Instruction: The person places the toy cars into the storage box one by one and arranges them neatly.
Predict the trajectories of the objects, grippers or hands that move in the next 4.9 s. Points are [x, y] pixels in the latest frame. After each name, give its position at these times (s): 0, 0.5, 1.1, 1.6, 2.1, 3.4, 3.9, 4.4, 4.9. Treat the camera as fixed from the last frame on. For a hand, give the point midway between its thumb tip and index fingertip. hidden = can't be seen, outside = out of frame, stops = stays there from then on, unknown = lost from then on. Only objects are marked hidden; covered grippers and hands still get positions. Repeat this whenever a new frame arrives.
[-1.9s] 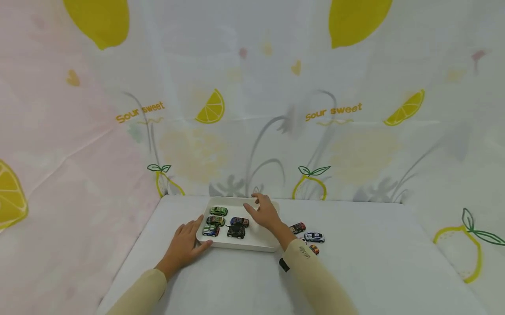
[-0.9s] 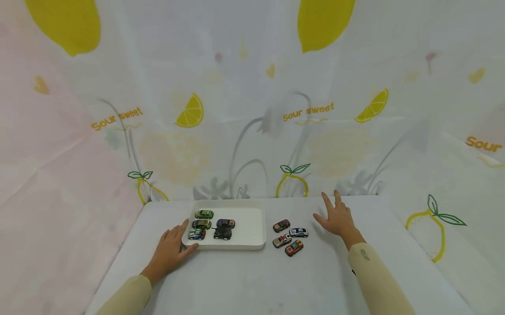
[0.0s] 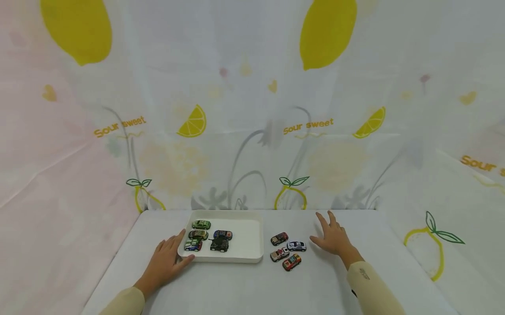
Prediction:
white and blue toy car: [297, 246] [297, 246] [294, 246] [298, 244] [297, 243] [298, 225] [283, 217] [270, 213] [253, 213]
right hand: [310, 226] [306, 227] [289, 240] [292, 247] [293, 247] [294, 229] [279, 220] [264, 216] [246, 216]

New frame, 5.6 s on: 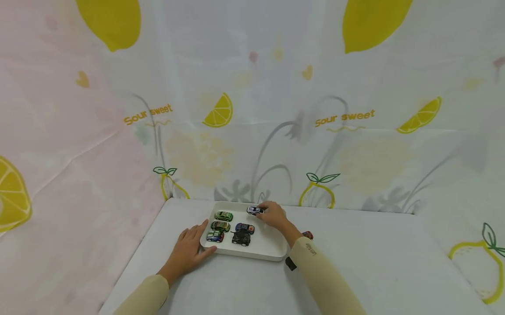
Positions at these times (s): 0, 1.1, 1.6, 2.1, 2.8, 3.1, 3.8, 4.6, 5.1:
white and blue toy car: [256, 210] [251, 218] stops
right hand: [253, 214] [249, 219] [249, 219] [249, 219] [249, 218] [251, 213] [303, 205] [322, 224] [323, 231]

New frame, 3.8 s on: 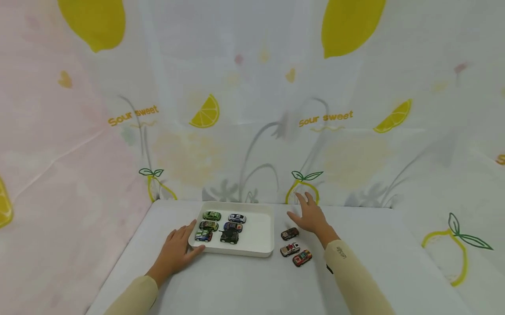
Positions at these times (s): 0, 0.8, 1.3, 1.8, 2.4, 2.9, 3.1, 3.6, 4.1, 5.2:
right hand: [289, 203] [307, 220] [308, 227] [301, 228] [297, 224] [294, 225] [297, 223] [300, 231] [298, 245] [294, 261]

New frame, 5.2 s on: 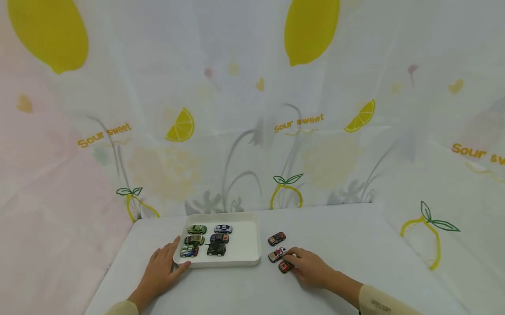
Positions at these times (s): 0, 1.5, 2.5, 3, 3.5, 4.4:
orange toy car: [287, 264] [291, 276] [278, 242] [264, 230] [248, 236] [241, 245]
right hand: [283, 265] [284, 279] [271, 246] [255, 234] [240, 239] [235, 248]

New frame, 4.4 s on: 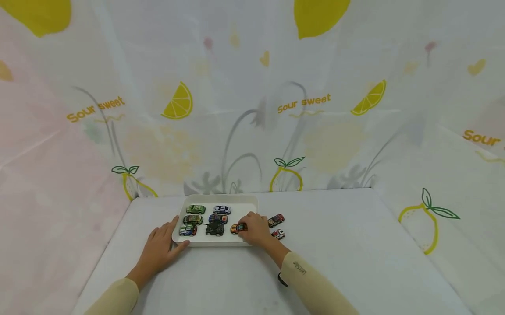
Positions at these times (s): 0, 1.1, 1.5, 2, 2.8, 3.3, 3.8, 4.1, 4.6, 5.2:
right hand: [233, 230] [236, 229] [235, 229] [235, 228] [236, 228] [232, 226] [249, 200] [265, 203] [271, 208] [275, 209]

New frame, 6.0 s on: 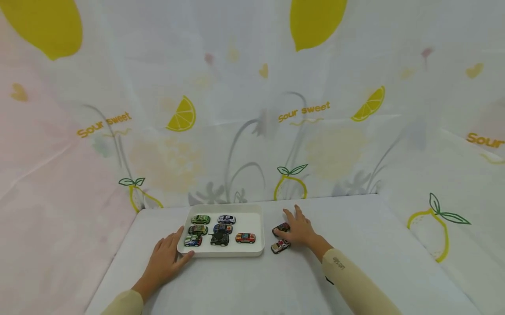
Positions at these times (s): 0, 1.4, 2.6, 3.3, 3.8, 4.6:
dark red and black toy car: [281, 229] [295, 225] [295, 220] [266, 209] [249, 217] [244, 224]
right hand: [276, 221] [289, 227] [290, 224] [260, 212] [243, 220] [238, 224]

